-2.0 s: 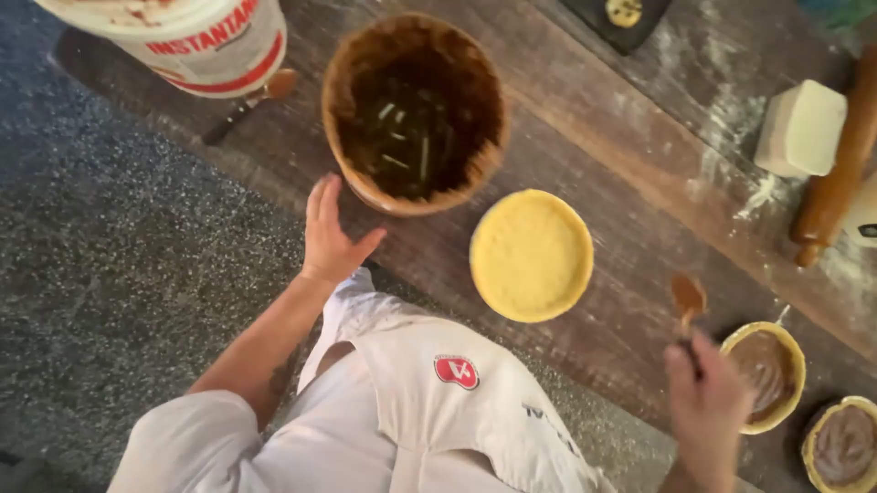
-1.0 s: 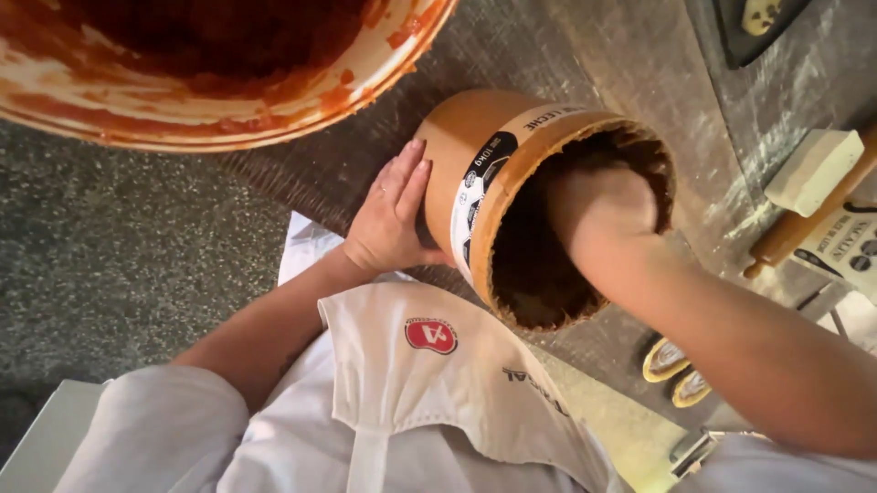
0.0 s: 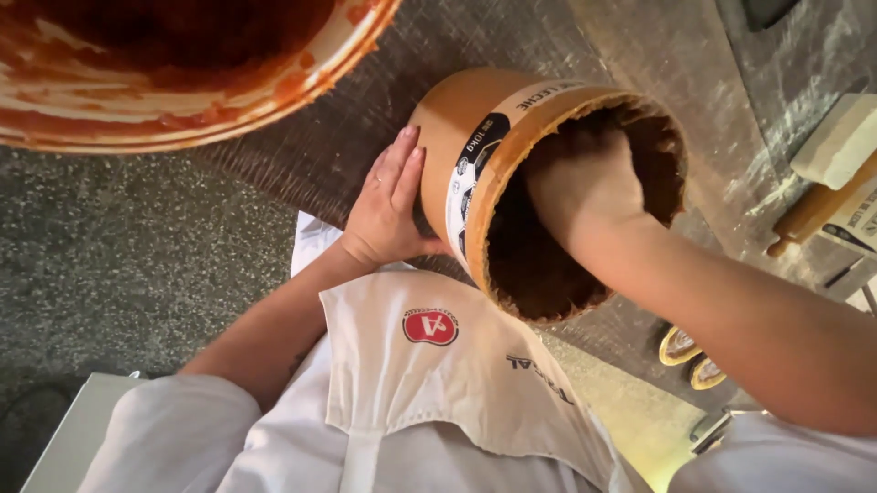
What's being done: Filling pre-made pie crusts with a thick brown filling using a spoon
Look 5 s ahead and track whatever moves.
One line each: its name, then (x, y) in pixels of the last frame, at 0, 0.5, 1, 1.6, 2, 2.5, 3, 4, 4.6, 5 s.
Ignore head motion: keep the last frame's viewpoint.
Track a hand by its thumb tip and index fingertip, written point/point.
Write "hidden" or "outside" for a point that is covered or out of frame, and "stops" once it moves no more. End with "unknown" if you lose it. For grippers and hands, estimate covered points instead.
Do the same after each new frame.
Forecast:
brown cardboard tub of filling: (548, 192) (552, 192) (552, 191) (528, 173) (499, 150) (488, 137) (482, 147) (534, 158) (556, 174) (546, 174)
metal spoon with black handle: hidden hidden (526, 219) (734, 342) (643, 326) (591, 297) (576, 295) (609, 215) hidden hidden
left hand: (464, 260)/(421, 147) (465, 258)/(421, 147) (466, 258)/(422, 146) (453, 232)/(414, 140) (462, 239)/(453, 181) (463, 217)/(443, 190) (449, 225)/(434, 183) (448, 236)/(410, 149) (459, 245)/(416, 148) (460, 241)/(417, 148)
right hand: (550, 172)/(553, 171) (502, 215)/(529, 217) (536, 207)/(563, 207) (730, 385)/(737, 357) (631, 344)/(612, 338) (584, 318)/(575, 322) (570, 311)/(556, 319) (635, 236)/(659, 246) (517, 184)/(511, 147) (539, 171)/(521, 135)

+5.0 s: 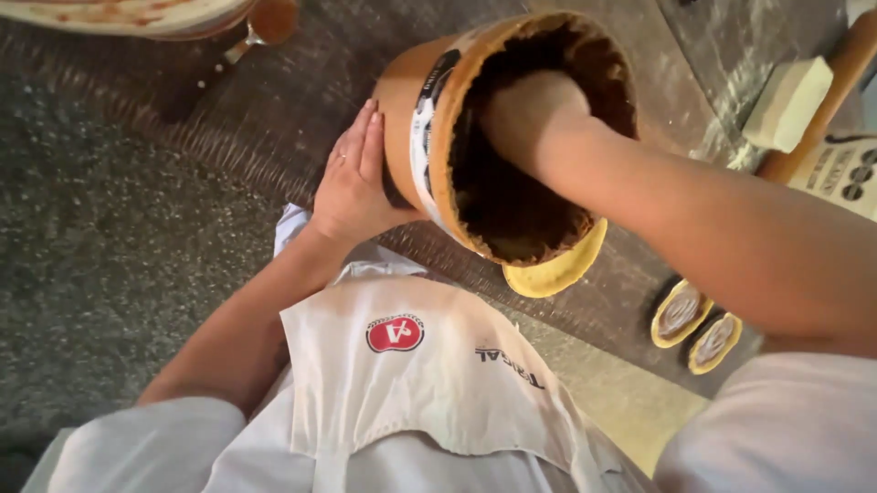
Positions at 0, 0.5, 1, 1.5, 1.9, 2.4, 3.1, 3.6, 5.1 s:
brown cardboard tub of filling: (507, 134) (512, 136) (508, 131) (494, 120) (477, 108) (474, 109) (481, 115) (477, 110) (470, 116)
metal spoon with black handle: hidden hidden (480, 142) (725, 255) (573, 268) (576, 274) (575, 270) (569, 269) (568, 266)
left hand: (431, 212)/(376, 114) (435, 211)/(380, 114) (437, 222)/(376, 113) (418, 211)/(379, 109) (430, 202)/(398, 120) (425, 218)/(398, 128) (423, 211)/(386, 113) (422, 213)/(390, 123) (420, 206)/(378, 115)
right hand: (498, 125)/(478, 96) (496, 149)/(497, 151) (504, 136)/(510, 138) (736, 316)/(741, 285) (574, 283)/(562, 292) (571, 290)/(557, 295) (567, 281)/(553, 290) (560, 281)/(546, 292) (564, 290)/(558, 296)

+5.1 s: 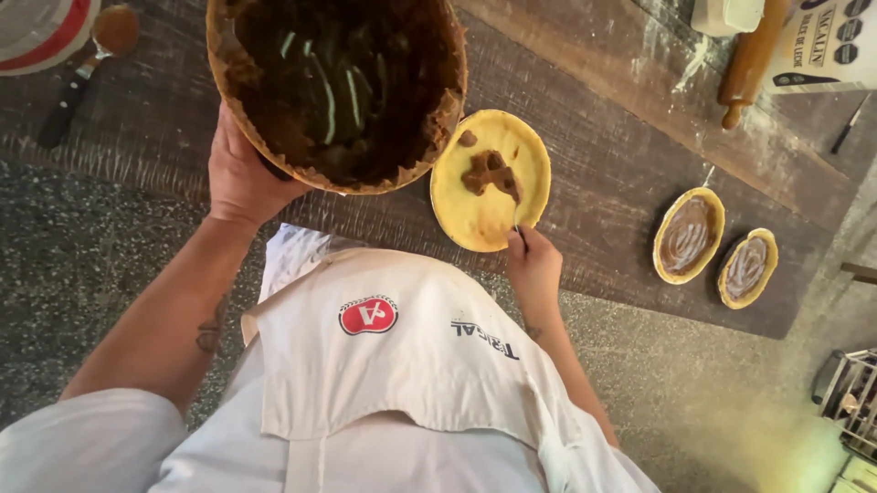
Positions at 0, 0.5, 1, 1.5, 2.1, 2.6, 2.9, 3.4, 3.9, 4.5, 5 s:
brown cardboard tub of filling: (337, 71) (341, 75) (340, 77) (340, 70) (350, 71) (372, 81) (387, 76) (391, 90) (393, 90) (393, 89) (382, 89)
metal spoon with black handle: (515, 208) (530, 225) (524, 207) (538, 208) (557, 201) (399, 42) hidden hidden hidden hidden (481, 70)
left hand: (325, 176)/(234, 89) (314, 177)/(236, 92) (331, 184)/(234, 88) (323, 172)/(239, 93) (321, 176)/(232, 92) (329, 177)/(232, 95) (337, 184)/(242, 96) (335, 193)/(248, 96) (339, 191)/(249, 95) (338, 186)/(247, 92) (332, 178)/(248, 92)
right hand: (515, 233)/(514, 242) (530, 242)/(524, 257) (521, 228)/(508, 233) (532, 241)/(524, 226) (551, 232)/(544, 229) (477, 70)/(463, 57) (366, 58)/(373, 57) (388, 102)/(412, 115) (368, 78)/(396, 91) (334, 70)/(357, 78) (540, 94)/(537, 83)

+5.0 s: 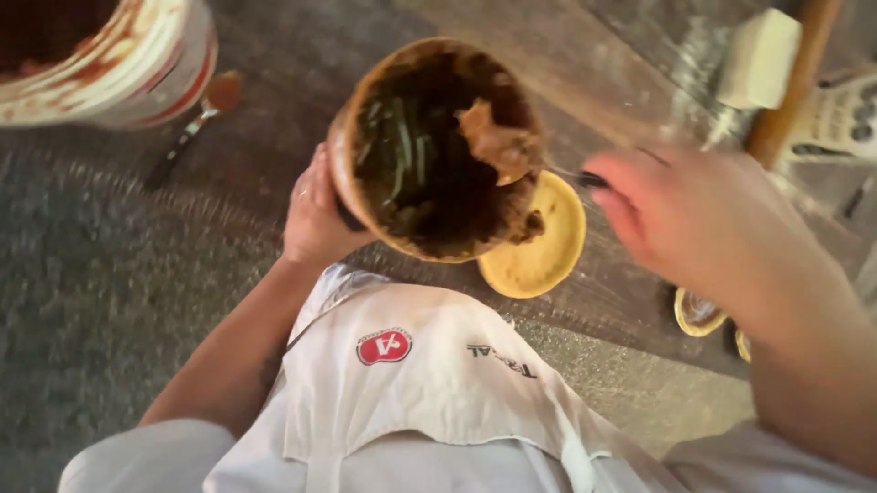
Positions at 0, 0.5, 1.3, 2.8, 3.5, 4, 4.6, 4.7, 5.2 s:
brown cardboard tub of filling: (438, 151) (430, 147) (430, 147) (423, 144) (414, 169) stops
metal spoon with black handle: (555, 167) (550, 259) (553, 260) (540, 258) (565, 273) (600, 252) (587, 244) (578, 248) (574, 239)
yellow pie crust in round tin: (530, 236) (530, 236) (530, 236) (530, 236) (530, 236) (555, 236) (583, 240) stops
left hand: (388, 228)/(326, 152) (377, 232)/(340, 155) (375, 229)/(342, 159) (371, 188)/(353, 179) (352, 236)/(331, 212) (478, 245)/(481, 257) (512, 213)/(513, 219) (516, 213)/(515, 218) (521, 214)/(515, 220)
right hand: (607, 193)/(602, 181) (545, 277)/(544, 290) (550, 280)/(539, 283) (531, 274)/(519, 284) (565, 293)/(561, 288) (612, 273)/(602, 270) (598, 260)/(594, 252) (589, 267)/(582, 259) (582, 256)/(579, 247)

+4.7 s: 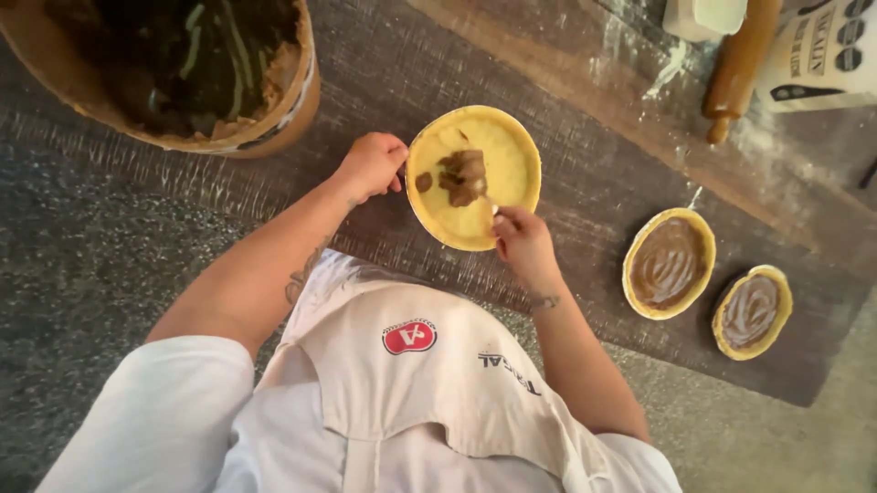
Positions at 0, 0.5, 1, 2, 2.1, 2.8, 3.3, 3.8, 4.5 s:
metal spoon with black handle: (489, 199) (487, 190) (485, 175) (480, 146) (491, 137) (480, 172) (500, 159) (476, 176) (469, 183)
yellow pie crust in round tin: (474, 178) (471, 173) (472, 164) (471, 146) (472, 142) (469, 161) (469, 172) stops
right hand: (501, 222)/(496, 214) (495, 209)/(495, 199) (495, 188)/(494, 180) (497, 158)/(493, 152) (504, 150)/(503, 144) (498, 186)/(491, 176) (510, 173)/(509, 164) (484, 189)/(480, 177) (477, 196)/(473, 188)

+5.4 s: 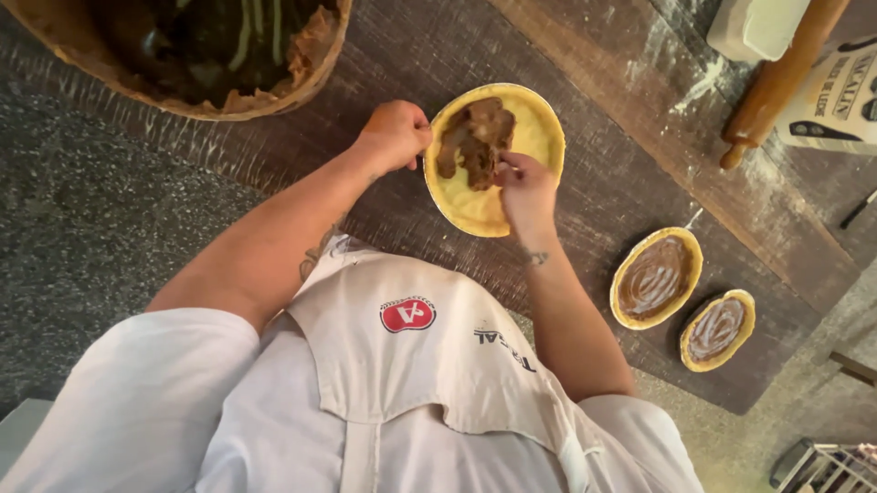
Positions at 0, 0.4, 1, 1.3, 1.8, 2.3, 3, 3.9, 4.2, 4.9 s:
metal spoon with black handle: (499, 156) (532, 200) (530, 204) (527, 194) (534, 177) (514, 188) (524, 196) (546, 201) (561, 174) (503, 174)
yellow pie crust in round tin: (493, 160) (492, 161) (504, 174) (507, 173) (517, 148) (511, 163) (517, 146) (515, 139) (509, 148) (506, 153)
left hand: (428, 136)/(427, 145) (425, 145)/(424, 153) (442, 136)/(443, 137) (449, 140)/(446, 145) (450, 141)/(446, 147) (451, 139)/(448, 147) (453, 134)/(451, 141) (446, 135)/(444, 140) (433, 188)/(431, 199) (439, 138)/(440, 148)
right hand: (502, 165)/(502, 152) (544, 213)/(540, 202) (539, 220)/(543, 211) (531, 212)/(529, 208) (539, 190)/(540, 181) (528, 202)/(522, 193) (531, 201)/(524, 191) (551, 215)/(546, 204) (570, 199)/(567, 184) (510, 193)/(507, 181)

